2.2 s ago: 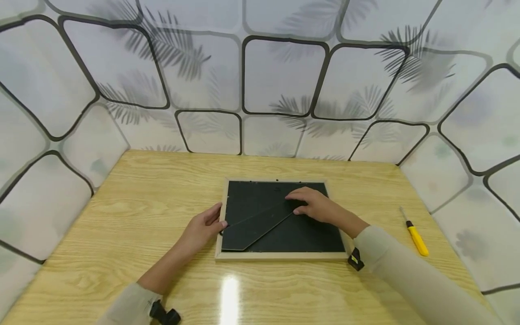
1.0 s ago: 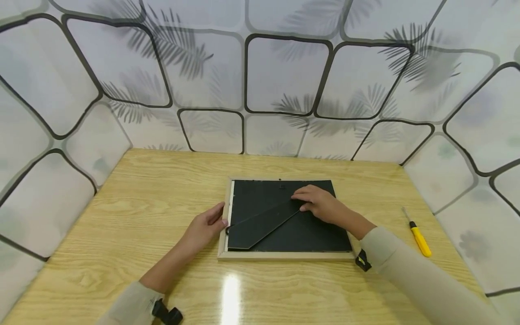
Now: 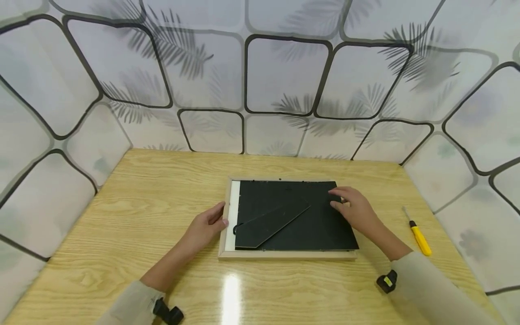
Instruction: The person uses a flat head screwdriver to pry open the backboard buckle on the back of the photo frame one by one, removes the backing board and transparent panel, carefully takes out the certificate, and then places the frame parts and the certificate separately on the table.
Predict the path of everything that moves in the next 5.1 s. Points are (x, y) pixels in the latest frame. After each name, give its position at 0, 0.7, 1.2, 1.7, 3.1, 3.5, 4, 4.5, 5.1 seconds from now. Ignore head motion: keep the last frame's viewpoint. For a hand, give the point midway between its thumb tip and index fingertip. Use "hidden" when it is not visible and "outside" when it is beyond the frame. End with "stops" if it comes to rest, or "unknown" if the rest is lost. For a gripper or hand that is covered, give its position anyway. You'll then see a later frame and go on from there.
black backing board with stand: (292, 215) (293, 215) (301, 217) (302, 216) (347, 193) (371, 193) (382, 197) (378, 197) (369, 198)
right hand: (328, 198) (337, 207) (343, 209) (346, 208) (396, 209) (414, 220) (419, 224) (410, 224) (395, 230)

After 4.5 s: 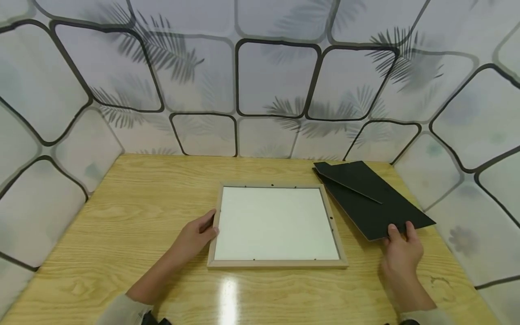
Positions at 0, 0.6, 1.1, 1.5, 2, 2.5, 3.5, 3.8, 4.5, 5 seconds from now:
black backing board with stand: (370, 197) (361, 197) (360, 197) (355, 198) stops
wooden photo frame: (276, 223) (275, 224) (274, 224) (267, 224) stops
paper certificate: (275, 223) (275, 223) (275, 223) (275, 223) (275, 223) (275, 223) (275, 223) (275, 223) (261, 228) (260, 227)
right hand: (401, 222) (386, 228) (378, 230) (372, 232) (371, 235) (368, 232) (251, 231) (246, 234) (251, 233) (253, 230)

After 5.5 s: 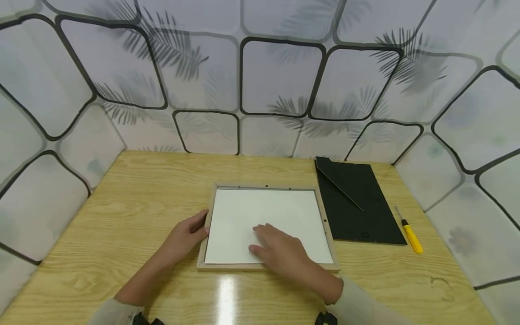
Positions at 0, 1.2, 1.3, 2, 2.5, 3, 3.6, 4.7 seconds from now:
wooden photo frame: (267, 225) (267, 225) (268, 225) (268, 225) (268, 226) (268, 226) (269, 227) (269, 236)
paper certificate: (266, 225) (268, 222) (270, 220) (274, 212) (277, 200) (309, 191) (354, 185) (358, 175)
right hand: (252, 238) (254, 242) (256, 237) (273, 220) (286, 213) (322, 205) (374, 205) (382, 189)

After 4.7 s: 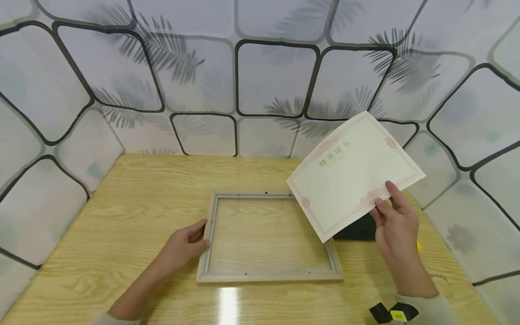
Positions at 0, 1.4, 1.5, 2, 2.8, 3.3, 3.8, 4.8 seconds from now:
wooden photo frame: (267, 236) (271, 246) (271, 246) (272, 247) (272, 249) stops
paper certificate: (354, 174) (273, 182) (272, 182) (263, 182) stops
left hand: (209, 228) (210, 239) (210, 239) (210, 240) (210, 241) (210, 241) (210, 246) (210, 246)
right hand: (378, 188) (296, 192) (293, 193) (283, 191) (282, 189) (277, 190) (280, 192) (303, 213)

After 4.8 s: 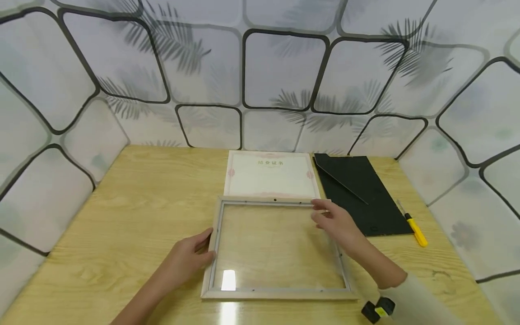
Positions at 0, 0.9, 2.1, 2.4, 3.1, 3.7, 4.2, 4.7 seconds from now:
right hand: (309, 208) (269, 255) (273, 273) (277, 283) (279, 296) (278, 294) (279, 293) (278, 284)

